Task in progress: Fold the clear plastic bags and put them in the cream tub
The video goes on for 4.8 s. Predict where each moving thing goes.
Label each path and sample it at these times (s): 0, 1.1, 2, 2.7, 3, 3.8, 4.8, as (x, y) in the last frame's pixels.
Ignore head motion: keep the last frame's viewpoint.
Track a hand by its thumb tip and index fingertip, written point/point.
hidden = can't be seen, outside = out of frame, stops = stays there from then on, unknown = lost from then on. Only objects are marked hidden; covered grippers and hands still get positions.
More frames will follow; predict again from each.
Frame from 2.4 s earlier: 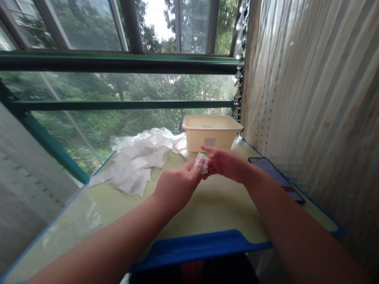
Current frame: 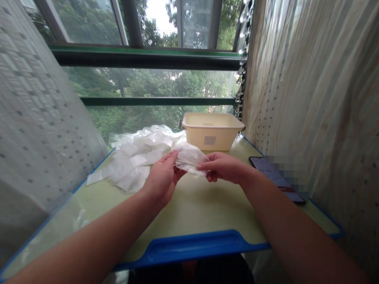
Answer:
clear plastic bag: (190, 159) (194, 158) (198, 162) (199, 171) (196, 170) (196, 162) (192, 165)
left hand: (180, 153)/(183, 152) (188, 153)/(192, 153) (187, 152)/(189, 149) (190, 159)/(195, 154) (189, 156)/(192, 154) (190, 155)/(192, 158) (189, 163)/(191, 166)
right hand: (197, 170)/(201, 173) (196, 174)/(194, 162) (200, 152)/(195, 157) (199, 157)/(196, 160) (197, 157)/(195, 156) (197, 161)/(198, 153) (197, 167)/(193, 166)

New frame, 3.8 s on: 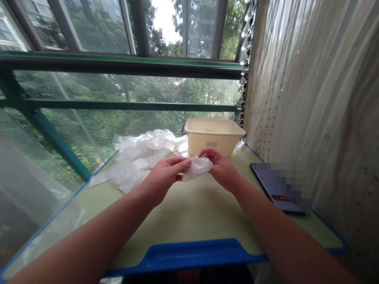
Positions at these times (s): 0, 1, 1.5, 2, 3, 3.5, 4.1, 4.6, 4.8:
clear plastic bag: (197, 167) (193, 170) (196, 176) (197, 170) (197, 169) (194, 169) (196, 170) (191, 164) (194, 161)
left hand: (191, 160)/(193, 163) (190, 168)/(192, 171) (194, 171)/(197, 175) (193, 166)/(196, 166) (191, 164)/(191, 165) (190, 164)/(190, 168) (198, 179)/(198, 161) (186, 155)/(190, 165) (188, 165)/(191, 155)
right hand: (199, 166)/(199, 158) (198, 171)/(194, 170) (197, 169)/(193, 168) (200, 169)/(196, 168) (193, 170)/(193, 172) (193, 172)/(192, 158) (193, 173)/(192, 163) (198, 162)/(194, 164) (200, 158)/(200, 157)

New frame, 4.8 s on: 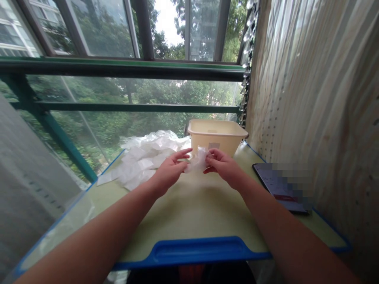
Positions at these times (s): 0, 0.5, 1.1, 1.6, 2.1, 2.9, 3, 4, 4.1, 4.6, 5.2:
clear plastic bag: (198, 161) (206, 173) (198, 188) (199, 195) (203, 199) (206, 205) (209, 208) (213, 212) (213, 214) (213, 218) (222, 220)
left hand: (192, 164)/(195, 155) (199, 166)/(200, 167) (188, 166)/(186, 159) (192, 180)/(185, 189) (193, 187)/(193, 178) (190, 179)/(190, 172) (193, 181)/(192, 175) (196, 186)/(189, 183) (195, 185)/(189, 183) (192, 186)/(184, 187) (209, 202)/(214, 203)
right hand: (204, 158)/(204, 157) (205, 166)/(206, 162) (208, 181)/(200, 170) (208, 195)/(199, 180) (205, 174)/(206, 179) (205, 178)/(202, 174) (205, 179)/(201, 175) (219, 187)/(213, 184) (216, 187)/(208, 185) (219, 196)/(214, 191) (223, 194)/(217, 189)

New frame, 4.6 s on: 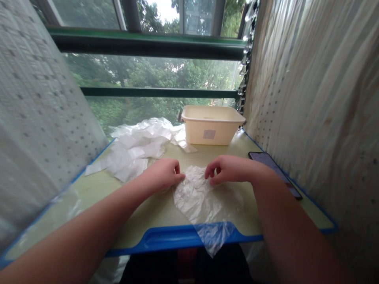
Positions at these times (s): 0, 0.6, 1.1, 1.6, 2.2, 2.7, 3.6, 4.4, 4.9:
clear plastic bag: (206, 205) (214, 207) (206, 201) (203, 204) (207, 202) (203, 199) (208, 191) stops
left hand: (185, 175)/(177, 176) (201, 190)/(207, 191) (183, 224)/(203, 196) (183, 220)/(199, 207) (189, 201)/(186, 207) (197, 189)/(195, 195) (203, 184)/(197, 188) (197, 181)/(197, 180) (195, 184)/(191, 187)
right hand: (212, 184)/(207, 179) (216, 182)/(210, 178) (211, 252)/(210, 191) (220, 244)/(207, 199) (228, 210)/(223, 209) (226, 203)/(228, 206) (226, 177)/(229, 186) (225, 179)/(230, 182) (225, 177)/(229, 174)

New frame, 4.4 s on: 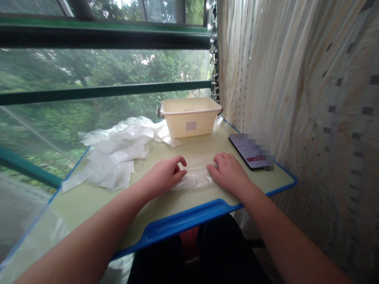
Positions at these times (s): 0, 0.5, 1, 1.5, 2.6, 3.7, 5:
clear plastic bag: (195, 178) (196, 177) (191, 176) (196, 174) (194, 177) (189, 172) (198, 175)
left hand: (186, 171)/(186, 170) (184, 174)/(182, 178) (180, 171)/(180, 173) (193, 180)/(196, 169) (181, 170)/(185, 169) (174, 168)/(176, 171) (195, 178)/(199, 170)
right hand: (211, 165)/(215, 166) (210, 162)/(214, 159) (203, 173)/(198, 166) (203, 175)/(197, 163) (210, 165)/(209, 163) (208, 170)/(207, 164) (205, 176)/(207, 175)

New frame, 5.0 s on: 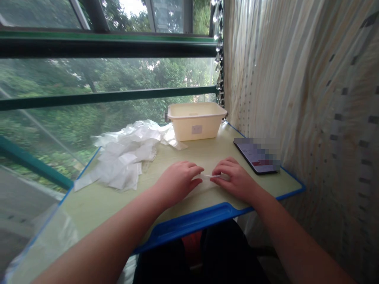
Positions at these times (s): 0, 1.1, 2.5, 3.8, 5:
clear plastic bag: (205, 178) (194, 185) (195, 174) (198, 173) (185, 184)
left hand: (202, 181)/(205, 174) (183, 185)/(182, 189) (179, 159)/(176, 167) (182, 157)/(178, 162) (176, 161)/(180, 160)
right hand: (212, 179)/(213, 179) (215, 176)/(211, 172) (181, 162)/(182, 167) (184, 156)/(186, 161) (183, 159)/(177, 160)

